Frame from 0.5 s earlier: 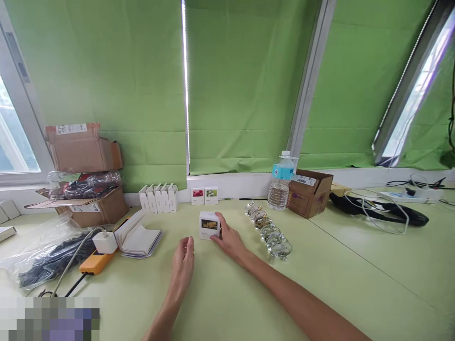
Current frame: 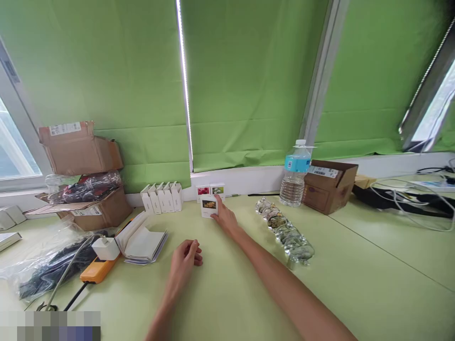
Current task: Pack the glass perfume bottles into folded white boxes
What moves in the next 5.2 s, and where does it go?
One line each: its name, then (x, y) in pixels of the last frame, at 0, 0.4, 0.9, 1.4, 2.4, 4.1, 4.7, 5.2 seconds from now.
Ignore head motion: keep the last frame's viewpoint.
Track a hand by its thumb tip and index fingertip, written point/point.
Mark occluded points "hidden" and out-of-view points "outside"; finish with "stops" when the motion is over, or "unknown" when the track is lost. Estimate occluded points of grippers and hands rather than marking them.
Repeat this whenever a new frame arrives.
white box with yellow flower picture: (209, 206) (203, 198) stops
white perfume box with printed text: (177, 197) (177, 197) (177, 197) (177, 197) (179, 197) (236, 249) (269, 253) (269, 253)
right hand: (213, 215)/(215, 196) (208, 206)/(209, 189) (206, 204)/(209, 186) (192, 199)/(191, 197) (177, 215)/(175, 210) (205, 306)/(193, 292) outside/(189, 340) outside/(197, 340)

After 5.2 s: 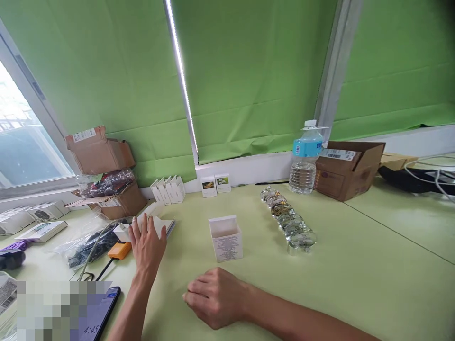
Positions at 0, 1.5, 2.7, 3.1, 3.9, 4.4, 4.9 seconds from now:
white perfume box with printed text: (226, 240) (226, 240) (226, 240) (226, 240) (226, 240) (226, 240) (241, 242)
white folded cardboard insert: (159, 226) (167, 224) (230, 251) (230, 246) (233, 272) (231, 273) (254, 221)
left hand: (163, 227)/(154, 217) (156, 219)/(129, 212) (220, 277)/(220, 267) (233, 270)/(232, 266) (226, 257)/(226, 245) (199, 238)/(201, 231) (223, 246)/(216, 227)
right hand: (193, 306)/(193, 305) (195, 279)/(190, 268) (250, 266)/(237, 237) (248, 271)/(235, 240) (245, 283)/(238, 262) (242, 281)/(241, 275) (274, 220)/(268, 220)

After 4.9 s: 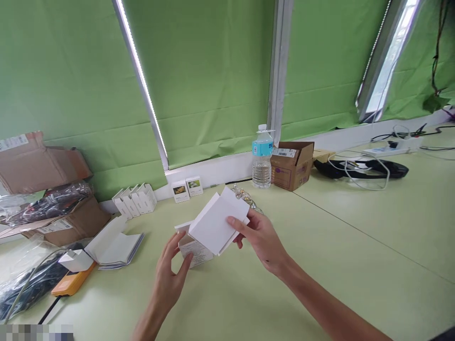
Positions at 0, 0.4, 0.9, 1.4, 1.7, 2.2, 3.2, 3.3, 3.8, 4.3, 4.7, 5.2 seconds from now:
white perfume box with printed text: (195, 248) (212, 264) (212, 266) (211, 267) (212, 267) (211, 267) (212, 267) (212, 268) (212, 267) (211, 266) (207, 263) (208, 261)
white folded cardboard insert: (218, 222) (212, 228) (213, 232) (214, 233) (213, 233) (211, 235) (208, 242) (208, 241) (208, 241) (207, 248) (204, 254) (205, 257)
left hand: (189, 253)/(183, 234) (200, 266)/(195, 252) (198, 264)/(189, 246) (199, 269)/(191, 247) (199, 268)/(193, 248) (199, 270)/(198, 254) (199, 268)/(191, 241) (200, 269)/(189, 239) (199, 269)/(184, 236) (199, 269)/(196, 243) (200, 270)/(201, 252) (199, 269)/(198, 252)
right hand: (230, 219)/(228, 218) (227, 229)/(222, 222) (226, 229)/(220, 219) (225, 232)/(223, 208) (223, 235)/(218, 215) (223, 237)/(215, 215) (224, 242)/(218, 217) (224, 242)/(218, 216) (223, 243)/(219, 217) (224, 242)/(214, 235) (213, 259)/(205, 250) (213, 257)/(209, 252)

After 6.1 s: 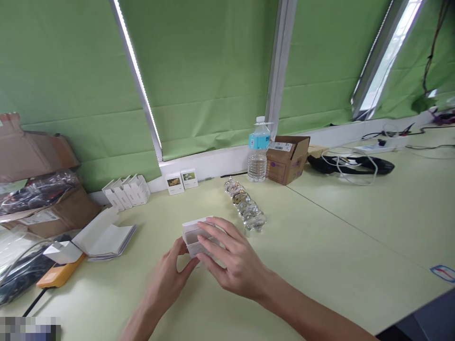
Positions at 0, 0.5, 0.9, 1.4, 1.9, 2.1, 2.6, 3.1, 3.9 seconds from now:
white perfume box with printed text: (196, 242) (196, 237) (188, 230) (181, 226) stops
white folded cardboard insert: (194, 238) (193, 229) (186, 222) (178, 219) stops
round glass perfume bottle: (255, 222) (255, 222) (255, 222) (256, 221) (254, 224) (249, 230) (236, 241) stops
small silver spray nozzle: hidden hidden hidden hidden hidden hidden (264, 237) (259, 236) (239, 224)
left hand: (196, 257)/(195, 242) (192, 253)/(191, 240) (187, 247)/(183, 237) (180, 240)/(173, 232) (179, 245)/(170, 232) (184, 252)/(182, 242) (195, 261)/(196, 251) (198, 261)/(199, 254) (198, 263)/(200, 255)
right hand: (203, 256)/(199, 241) (223, 227)/(214, 213) (264, 193)/(259, 195) (263, 223)/(257, 215) (261, 230)/(257, 222) (259, 236)/(254, 228) (258, 229)/(254, 230) (261, 238)/(262, 239) (240, 227)/(235, 225)

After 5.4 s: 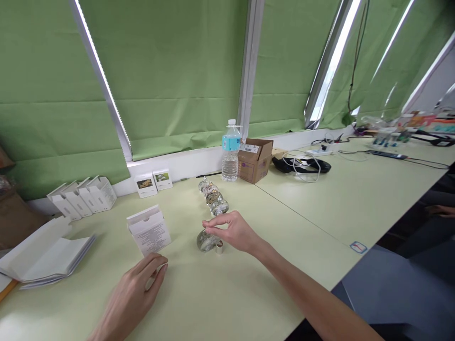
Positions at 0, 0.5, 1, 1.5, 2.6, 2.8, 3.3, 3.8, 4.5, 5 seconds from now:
silver perfume cap: (219, 246) (219, 246) (219, 246) (219, 246) (219, 246) (219, 245) (224, 226) (211, 221) stops
left hand: (166, 269)/(171, 261) (166, 269)/(171, 264) (165, 269)/(168, 270) (165, 269)/(167, 272) (164, 270)/(165, 273) (163, 270)/(166, 273) (164, 270)/(166, 273) (164, 270)/(167, 274) (162, 269)/(166, 273) (141, 248)/(127, 237)
right hand: (206, 232)/(203, 230) (206, 232)/(203, 231) (205, 232)/(202, 232) (206, 231)/(202, 231) (214, 216)/(212, 224) (212, 247)/(230, 246) (226, 230)/(224, 234) (209, 226)/(200, 217) (203, 230)/(204, 229) (206, 244)/(211, 239)

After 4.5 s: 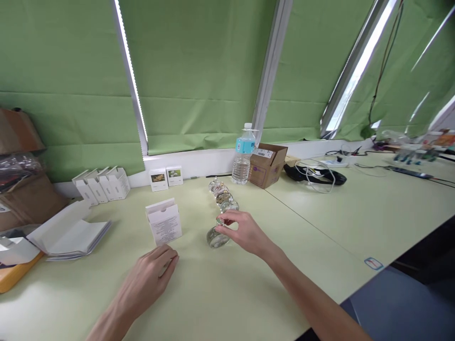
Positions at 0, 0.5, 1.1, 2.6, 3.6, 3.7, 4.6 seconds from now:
white perfume box with printed text: (164, 223) (164, 223) (188, 239) (192, 244) (191, 253) (191, 250) (191, 256)
white folded cardboard insert: (163, 215) (163, 215) (191, 234) (192, 240) (190, 245) (189, 244) hidden
round glass perfume bottle: (218, 237) (219, 235) (209, 246) (193, 245) hidden hidden hidden
silver perfume cap: (220, 223) (221, 222) (229, 236) (193, 243) hidden hidden hidden
left hand: (175, 259)/(178, 263) (157, 237)/(144, 225) (172, 248)/(177, 233) (176, 255)/(180, 240) (180, 262)/(182, 243) (177, 260)/(173, 241) (177, 263)/(179, 246)
right hand: (216, 227)/(216, 226) (218, 240)/(223, 236) (216, 254)/(212, 236) (217, 246)/(209, 241) (214, 252)/(202, 243) (210, 253)/(199, 240) (208, 252)/(201, 238)

